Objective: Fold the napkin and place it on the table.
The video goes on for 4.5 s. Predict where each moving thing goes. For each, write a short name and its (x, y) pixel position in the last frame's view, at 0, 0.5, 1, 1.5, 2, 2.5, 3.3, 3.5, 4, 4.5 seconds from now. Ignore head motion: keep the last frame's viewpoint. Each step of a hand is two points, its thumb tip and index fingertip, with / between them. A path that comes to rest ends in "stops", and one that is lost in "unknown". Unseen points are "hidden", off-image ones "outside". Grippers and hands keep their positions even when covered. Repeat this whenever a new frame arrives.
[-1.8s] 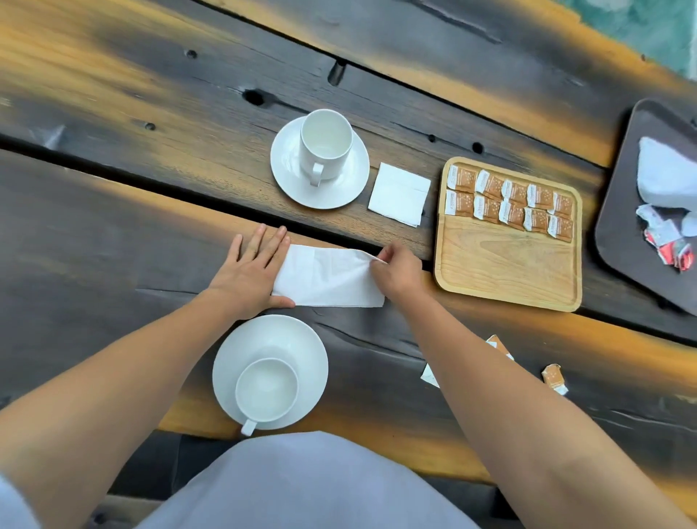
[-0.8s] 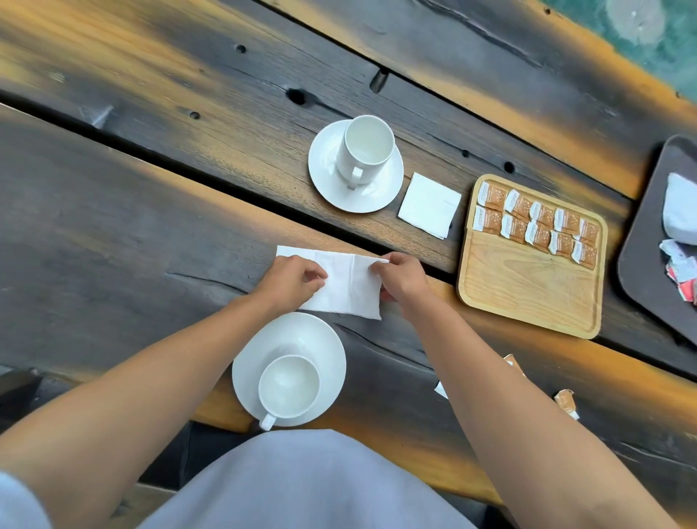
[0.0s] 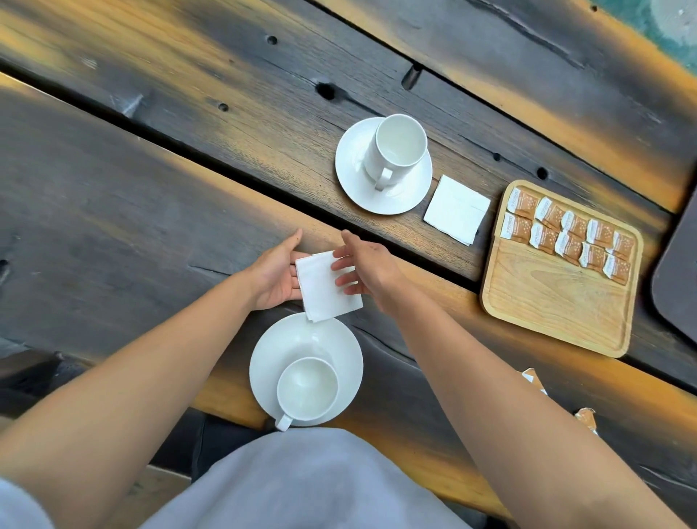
white paper napkin: (328, 286) (324, 278) (318, 271) (315, 267) (325, 266) (323, 264) (322, 263) (322, 264) (326, 263) (335, 258)
left hand: (308, 234)/(327, 266) (300, 257)/(294, 241) (299, 244)/(301, 240) (301, 237)/(292, 238) (319, 262)/(314, 245) (319, 278)/(326, 243) (319, 277)/(323, 240) (313, 271)/(309, 230) (311, 241)/(304, 232) (318, 243)/(315, 240)
right hand: (342, 230)/(333, 257) (344, 254)/(340, 259) (330, 282)/(326, 248) (323, 291)/(332, 246) (331, 293)/(348, 240) (335, 288)/(348, 246) (339, 309)/(338, 269) (347, 312)/(341, 276) (336, 253)/(351, 234) (345, 243)/(349, 238)

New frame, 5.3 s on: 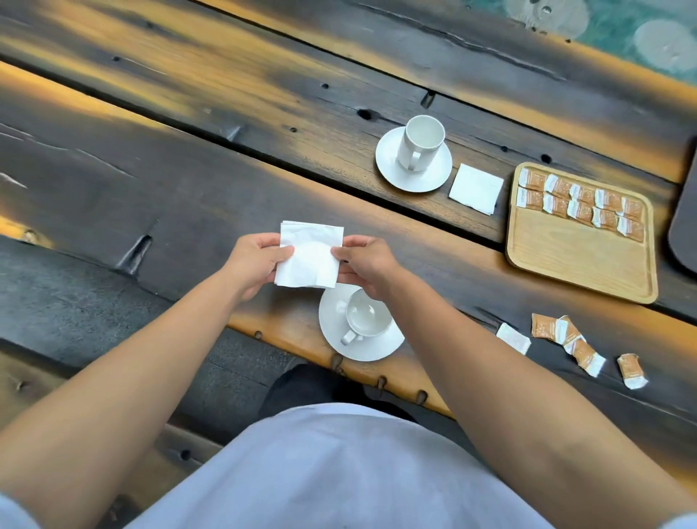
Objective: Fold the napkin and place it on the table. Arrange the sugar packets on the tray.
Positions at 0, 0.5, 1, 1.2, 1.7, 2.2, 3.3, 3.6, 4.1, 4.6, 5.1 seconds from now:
white paper napkin: (309, 255) (274, 285) (287, 283) (284, 282) stops
left hand: (292, 253)/(295, 245) (252, 274)/(258, 271) (266, 272)/(272, 269) (266, 271)/(268, 269) (271, 282)/(274, 268) (336, 318)/(342, 285) (460, 321)/(467, 319) (502, 344)/(509, 344) (506, 365)/(515, 367) (477, 377)/(475, 369) (484, 322)/(485, 339)
right hand: (333, 253)/(334, 248) (295, 293)/(292, 285) (300, 290)/(302, 283) (302, 292)/(304, 285) (287, 319)/(282, 316) (368, 345)/(374, 342) (496, 361)/(491, 353) (544, 381)/(537, 378) (546, 374)/(540, 366) (511, 355)/(517, 339) (518, 360)/(520, 367)

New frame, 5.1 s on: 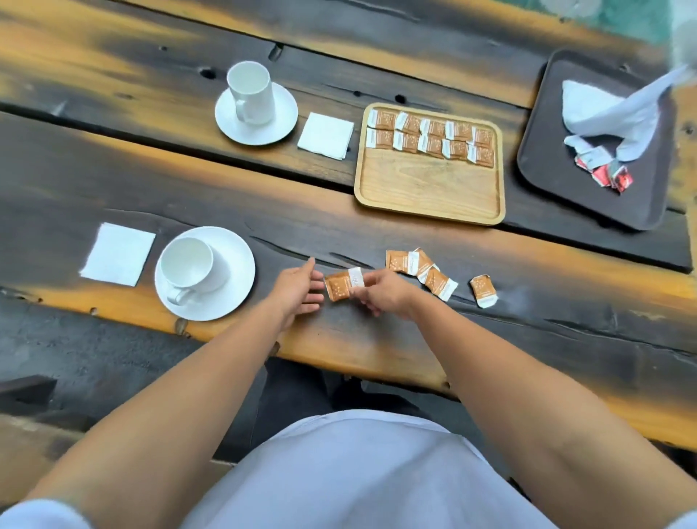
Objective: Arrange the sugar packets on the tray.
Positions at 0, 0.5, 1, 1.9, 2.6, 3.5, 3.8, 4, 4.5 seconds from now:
brown and white sugar packet: (344, 284) (343, 284) (345, 278) (341, 271) (382, 293) (374, 277) (369, 267) (362, 265) (377, 287)
brown and white sugar packet: (402, 262) (402, 262) (401, 262) (394, 254) (382, 290) (373, 277) (369, 266) (362, 265) (377, 286)
brown and white sugar packet: (441, 285) (441, 285) (441, 285) (441, 285) (441, 285) (439, 279) (426, 269) (407, 269) (381, 282)
left hand: (313, 259)/(323, 278) (344, 240)/(381, 288) (339, 234)/(373, 274) (345, 231)/(368, 265) (381, 240)/(413, 283) (382, 236)/(395, 272) (379, 224)/(390, 258) (370, 223)/(386, 256) (390, 237)/(407, 278)
right hand: (353, 292)/(352, 298) (347, 279)/(362, 274) (412, 257)/(412, 250) (397, 245)/(392, 239) (376, 275)/(385, 265) (445, 282)/(443, 273) (423, 273)/(428, 262) (408, 262)/(408, 265) (379, 271)/(392, 266)

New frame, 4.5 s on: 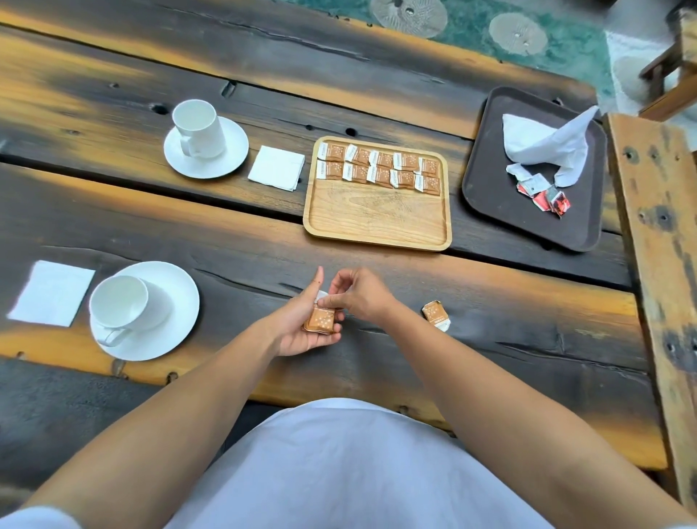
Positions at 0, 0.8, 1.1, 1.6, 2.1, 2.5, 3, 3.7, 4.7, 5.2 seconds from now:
brown and white sugar packet: (318, 320) (340, 304) (339, 303) (323, 322) (324, 320) (312, 322) (316, 315) (329, 304) (324, 313) (322, 321)
brown and white sugar packet: (319, 319) (346, 299) (345, 298) (327, 320) (326, 322) (315, 325) (319, 314) (334, 294) (328, 308) (325, 321)
brown and white sugar packet: (321, 314) (343, 302) (342, 301) (325, 320) (325, 318) (316, 321) (318, 314) (330, 301) (326, 311) (323, 319)
brown and white sugar packet: (437, 315) (427, 314) (414, 321) (403, 318) (382, 308) (333, 311) (324, 319) (332, 298) (327, 309) (325, 318)
brown and white sugar packet: (373, 289) (373, 289) (373, 289) (373, 289) (373, 289) (373, 289) (373, 289) (372, 289) (327, 307) (324, 316)
left hand: (328, 269)/(347, 309) (362, 302)/(367, 299) (365, 299)/(363, 300) (347, 315)/(348, 320) (332, 280)/(348, 311) (316, 274)/(348, 306) (335, 296)/(340, 305) (351, 299)/(350, 291) (330, 276)/(346, 295) (336, 282)/(350, 314)
right hand: (320, 304)/(332, 298) (421, 324)/(440, 309) (425, 319)/(429, 317) (399, 326)/(408, 312) (380, 312)/(379, 310) (332, 313)/(335, 315) (319, 313)/(349, 320) (369, 295)/(384, 286) (332, 300)/(327, 292) (326, 302)/(334, 284)

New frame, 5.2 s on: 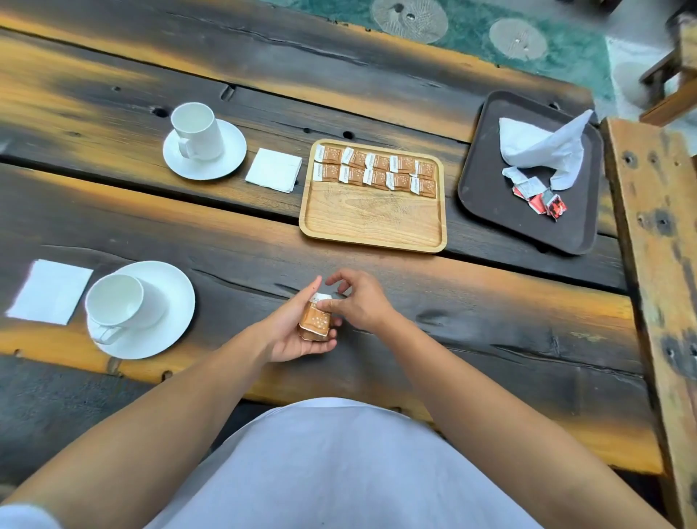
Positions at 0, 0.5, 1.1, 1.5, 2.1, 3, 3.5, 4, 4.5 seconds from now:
brown and white sugar packet: (315, 321) (320, 318) (309, 275) (311, 229) (321, 213) stops
brown and white sugar packet: (316, 320) (321, 318) (323, 272) (329, 223) (343, 210) (358, 217) (358, 214) (346, 205) (349, 208)
brown and white sugar packet: (316, 319) (322, 317) (330, 273) (340, 219) (351, 207) (380, 211) (390, 216) (381, 217) (382, 217)
brown and white sugar packet: (317, 317) (322, 316) (335, 274) (346, 219) (357, 208) (397, 204) (409, 202) (410, 210) (408, 220)
brown and white sugar packet: (317, 315) (323, 315) (340, 275) (349, 217) (360, 204) (400, 200) (412, 197) (413, 205) (412, 215)
left hand: (329, 282)/(343, 314) (334, 318)/(345, 300) (318, 260)/(329, 257) (320, 213)/(323, 207) (317, 196)/(313, 195) (364, 216)/(358, 200) (348, 219)/(361, 198) (386, 222)/(373, 202) (386, 223)/(377, 207)
right hand: (320, 302)/(327, 284) (321, 302)/(319, 312) (333, 278)/(336, 264) (345, 220)/(349, 208) (356, 204)/(357, 197) (396, 207)/(392, 201) (408, 203)/(404, 196) (411, 209)/(407, 207) (405, 220)/(402, 208)

